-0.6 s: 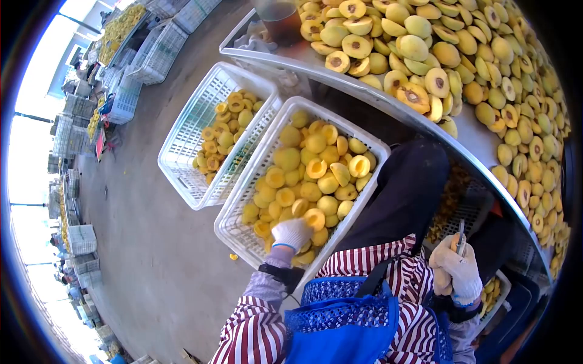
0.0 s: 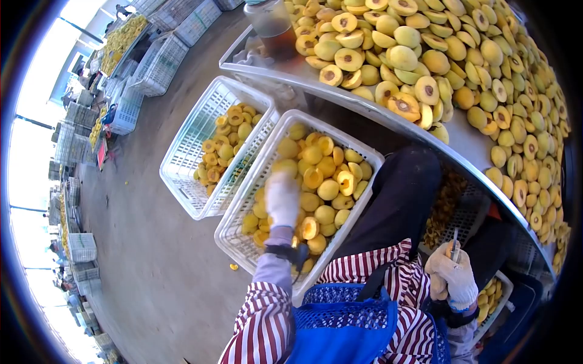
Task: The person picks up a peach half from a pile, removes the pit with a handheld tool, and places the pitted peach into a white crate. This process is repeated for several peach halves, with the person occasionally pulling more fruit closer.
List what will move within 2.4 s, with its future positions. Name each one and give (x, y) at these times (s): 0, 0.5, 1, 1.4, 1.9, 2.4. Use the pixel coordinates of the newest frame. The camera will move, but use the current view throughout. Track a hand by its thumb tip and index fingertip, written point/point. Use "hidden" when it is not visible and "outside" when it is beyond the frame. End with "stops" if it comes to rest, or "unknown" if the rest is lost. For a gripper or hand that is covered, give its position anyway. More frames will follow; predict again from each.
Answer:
metal pitting tool: (455, 248) (454, 246) (474, 243) (488, 241) (510, 234) (509, 220)
yellow peach half: (476, 116) (476, 116) (476, 116) (476, 116) (475, 142) (513, 201)
left hand: (297, 183)/(288, 172) (302, 194)/(303, 190) (466, 252)/(484, 229) (509, 178)/(512, 158) (491, 154)/(483, 134) (537, 178)/(523, 177)
right hand: (433, 259)/(434, 267) (434, 259)/(434, 264) (450, 262)/(445, 246) (490, 251)/(479, 248) (512, 240)/(501, 240) (512, 228)/(501, 228)

